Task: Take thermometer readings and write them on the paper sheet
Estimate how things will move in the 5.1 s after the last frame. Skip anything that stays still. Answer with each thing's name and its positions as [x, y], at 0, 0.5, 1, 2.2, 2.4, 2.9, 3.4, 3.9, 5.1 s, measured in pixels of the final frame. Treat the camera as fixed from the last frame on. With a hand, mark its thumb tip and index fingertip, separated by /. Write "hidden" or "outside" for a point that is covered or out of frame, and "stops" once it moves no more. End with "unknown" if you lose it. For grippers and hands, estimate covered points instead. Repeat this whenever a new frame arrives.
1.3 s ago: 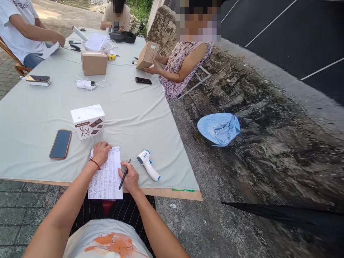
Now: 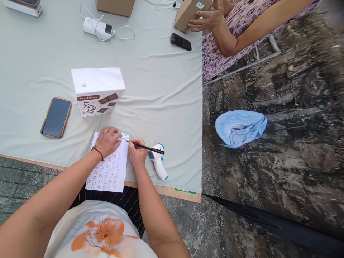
black pen: [146, 148] [144, 148] [143, 148] [142, 147] [142, 147] [142, 147] [143, 147] [142, 150] [131, 144]
left hand: [120, 139]/[120, 138] [120, 139]/[121, 137] [120, 139]/[120, 137] [120, 139]/[120, 137] [120, 139]/[120, 137] [119, 139]/[121, 137] [120, 139]/[120, 137] [118, 137]/[120, 137] [97, 105]/[87, 91]
right hand: [131, 143]/[131, 143] [130, 142]/[130, 144] [130, 141]/[130, 144] [129, 141]/[130, 144] [130, 142]/[130, 144] [130, 141]/[130, 143] [131, 142]/[131, 144] [137, 138]/[136, 136] [112, 171]/[117, 159]

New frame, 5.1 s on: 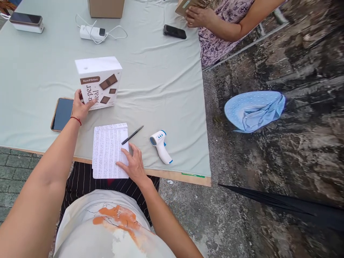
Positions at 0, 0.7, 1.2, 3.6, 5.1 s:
black pen: [133, 135] [133, 135] [133, 135] [133, 135] [142, 137]
white and blue infrared thermometer: [161, 146] [152, 141] [125, 123] [162, 141] [163, 146]
white Super Meal box: [99, 83] [113, 107] [115, 107] [100, 93] [103, 94]
left hand: [97, 101]/[87, 90] [101, 118]/[99, 110] [103, 118]/[100, 110] [95, 115]/[84, 108] [120, 134]/[122, 133]
right hand: [117, 161]/[120, 149] [146, 143]/[149, 140] [120, 129]/[122, 126] [156, 145]/[166, 138] [129, 133]/[129, 134]

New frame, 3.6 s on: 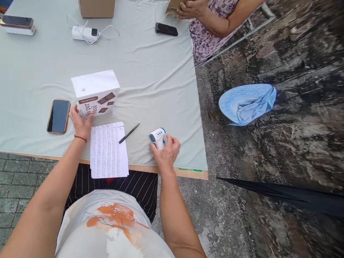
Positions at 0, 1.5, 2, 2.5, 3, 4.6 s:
black pen: [129, 133] [139, 136] [137, 136] [139, 136] [138, 136] [125, 128]
left hand: [92, 116]/[81, 110] [117, 134]/[119, 133] [117, 134]/[119, 133] [117, 134]/[120, 134] [117, 134]/[119, 134] [95, 114]/[82, 99]
right hand: [153, 143]/[163, 135] [126, 132]/[127, 133] [125, 132]/[126, 133] [126, 132]/[127, 134] [126, 132]/[127, 134] [136, 126]/[130, 119]

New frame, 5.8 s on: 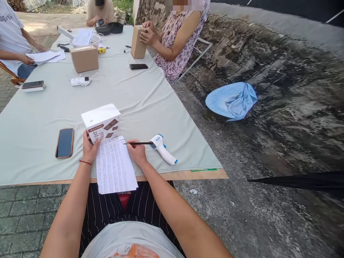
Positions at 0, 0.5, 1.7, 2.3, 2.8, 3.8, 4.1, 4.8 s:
black pen: [138, 143] [138, 143] hidden hidden hidden [130, 144] stops
white and blue infrared thermometer: [162, 149] [162, 149] [134, 157] [122, 159] [122, 159] [163, 152] [156, 142] [160, 147]
white Super Meal box: [102, 124] [102, 123] [113, 136] [114, 137] [114, 136] [109, 134] [103, 126] [98, 122]
left hand: [101, 139]/[90, 128] [101, 139]/[90, 128] [102, 147]/[98, 139] [102, 147]/[98, 139] [102, 148]/[98, 139] [102, 147]/[95, 137] [97, 140]/[90, 131] [95, 136]/[82, 128]
right hand: [128, 144]/[127, 144] [127, 145]/[126, 145] [129, 167]/[130, 160] [116, 164]/[118, 164] [116, 162]/[118, 163] [152, 155]/[153, 156] [152, 148]/[157, 139] [136, 141]/[128, 142]

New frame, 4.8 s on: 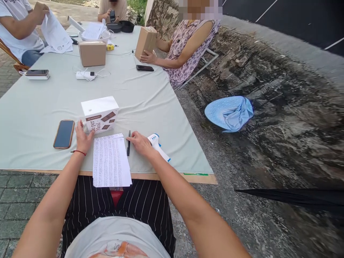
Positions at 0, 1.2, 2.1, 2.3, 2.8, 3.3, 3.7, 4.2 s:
black pen: [129, 143] [138, 142] stops
left hand: [95, 131]/[83, 121] [117, 149]/[119, 144] stops
right hand: [135, 140]/[127, 140] [128, 139]/[126, 138] [125, 141]/[124, 142] stops

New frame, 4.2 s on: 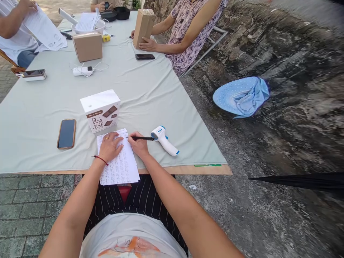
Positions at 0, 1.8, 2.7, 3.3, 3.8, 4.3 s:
black pen: [140, 138] [131, 135] stops
white and blue infrared thermometer: [164, 140] [159, 135] [118, 120] [118, 120] [121, 123] [155, 138]
white Super Meal box: [101, 111] [100, 111] [108, 117] [109, 118] [109, 118] [105, 116]
left hand: [121, 145]/[123, 139] [101, 125]/[89, 113] [102, 124]/[101, 122] stops
right hand: [130, 137]/[130, 139] [154, 141]/[161, 133] [114, 125]/[114, 127] [114, 125]/[117, 132] [116, 128]/[117, 131] [148, 144]/[145, 142]

